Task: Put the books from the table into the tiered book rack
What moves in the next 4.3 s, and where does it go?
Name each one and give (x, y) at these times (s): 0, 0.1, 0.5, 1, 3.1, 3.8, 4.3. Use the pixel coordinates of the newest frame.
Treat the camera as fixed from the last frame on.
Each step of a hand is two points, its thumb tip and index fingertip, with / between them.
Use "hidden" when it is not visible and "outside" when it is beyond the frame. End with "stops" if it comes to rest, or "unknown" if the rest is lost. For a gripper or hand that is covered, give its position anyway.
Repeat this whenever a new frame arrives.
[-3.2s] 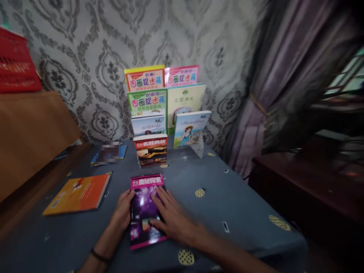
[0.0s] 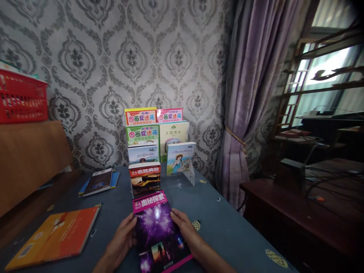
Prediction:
purple book with pink title band: (160, 231) (161, 232) (182, 214) (190, 176) (174, 208) (176, 205) (180, 210)
left hand: (141, 218)/(142, 213) (142, 218)/(145, 214) (171, 196)/(170, 196) unknown
right hand: (169, 210)/(165, 212) (171, 210)/(167, 213) (189, 198)/(186, 202) (194, 167)/(198, 172) (185, 177)/(181, 189) (191, 193)/(179, 195) (192, 192)/(182, 198)

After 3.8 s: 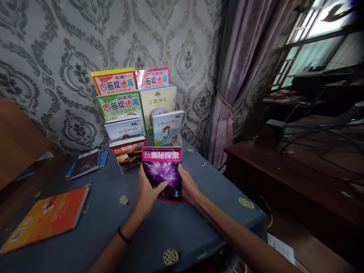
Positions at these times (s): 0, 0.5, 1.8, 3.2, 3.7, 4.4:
purple book with pink title band: (163, 175) (166, 179) (177, 201) (176, 198) stops
left hand: (165, 180)/(144, 162) (160, 174)/(151, 160) (159, 193)/(158, 184) (175, 175)/(179, 170) (175, 174)/(178, 171) (159, 178)/(161, 169)
right hand: (176, 163)/(165, 166) (178, 162)/(169, 168) (180, 176)/(172, 170) (212, 213)/(195, 214) (170, 245)/(163, 225) (197, 210)/(190, 202)

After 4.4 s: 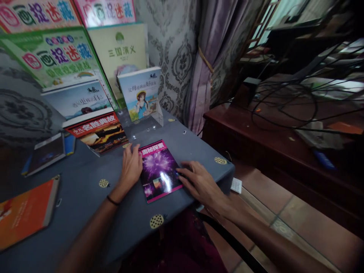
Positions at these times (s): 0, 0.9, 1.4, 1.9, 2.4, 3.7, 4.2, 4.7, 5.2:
purple book with pink title band: (159, 170) (147, 120) (154, 166) stops
left hand: (140, 154)/(142, 145) (136, 146)/(141, 135) (158, 184)/(161, 172) (139, 161)/(146, 152) (135, 186)/(143, 178) (136, 168)/(138, 164) (137, 161)/(139, 153) (162, 158)/(165, 150) (163, 158)/(167, 150)
right hand: (180, 177)/(173, 171) (190, 152)/(182, 147) (169, 172)/(161, 169) (164, 177)/(158, 173) (157, 178)/(149, 175) (142, 154)/(133, 151) (169, 154)/(160, 150) (185, 154)/(173, 149) (195, 178)/(179, 180)

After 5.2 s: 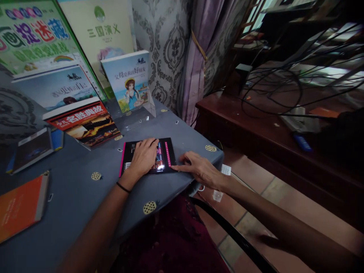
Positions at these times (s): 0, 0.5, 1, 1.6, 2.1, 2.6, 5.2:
purple book with pink title band: (149, 157) (149, 157) (149, 158) (154, 141) (137, 127) (132, 71) (129, 85)
left hand: (155, 148)/(159, 141) (158, 150)/(159, 144) (164, 173)/(163, 161) (144, 137)/(145, 145) (111, 109)/(120, 120) (98, 65)/(108, 79) unknown
right hand: (186, 165)/(171, 168) (181, 138)/(167, 138) (178, 137)/(168, 137) (166, 144)/(162, 125) (153, 129)/(151, 130) (150, 75)/(150, 77) (146, 82)/(143, 85)

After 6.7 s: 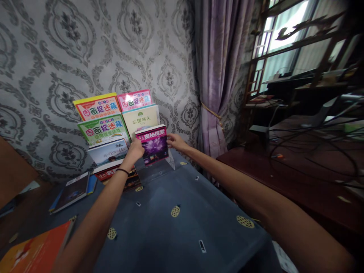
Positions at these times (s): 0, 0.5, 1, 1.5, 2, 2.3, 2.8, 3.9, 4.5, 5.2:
orange and yellow book: (37, 251) (37, 251) (37, 251) (37, 251) (37, 251) (37, 251) (37, 251) (37, 251) (37, 251) (24, 265)
dark navy book with pale spine: (73, 191) (73, 191) (73, 191) (73, 191) (73, 191) (73, 191) (73, 191) (73, 191) (71, 182) (67, 194)
left hand: (139, 149)/(138, 143) (139, 148)/(138, 144) (139, 148)/(138, 144) (140, 148)/(139, 144) (138, 147)/(137, 142) (136, 146)/(136, 138) (138, 219)/(144, 210) (87, 208)/(90, 204) (63, 195)/(66, 193) (74, 207)/(72, 198)
right hand: (167, 142)/(162, 138) (168, 144)/(162, 138) (166, 144)/(160, 139) (168, 145)/(160, 140) (167, 146)/(160, 141) (169, 146)/(165, 140) (158, 197)/(155, 199) (118, 226)/(116, 230) stops

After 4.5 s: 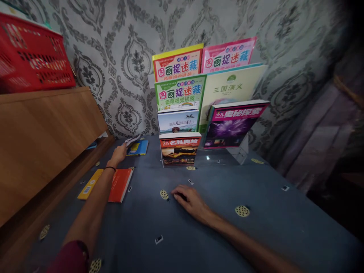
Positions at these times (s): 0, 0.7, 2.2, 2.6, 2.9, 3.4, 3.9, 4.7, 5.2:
orange and yellow book: (107, 185) (106, 185) (115, 194) (112, 201) (146, 210) (172, 203) (175, 218) (178, 223) (177, 220)
dark navy book with pale spine: (132, 141) (131, 150) stops
left hand: (126, 149)/(127, 148) (133, 161)/(131, 154) (124, 185)/(130, 181) (129, 181)/(129, 186) (161, 178)/(155, 185) (159, 192)/(147, 190) outside/(201, 253) (176, 249)/(186, 226) (172, 215)/(174, 190)
right hand: (174, 195)/(169, 196) (174, 195)/(169, 198) (177, 201)/(170, 197) (171, 205)/(166, 199) (166, 209)/(161, 190) (189, 193)/(184, 185) (196, 190)/(190, 188) (160, 201)/(155, 188) (186, 200)/(181, 183)

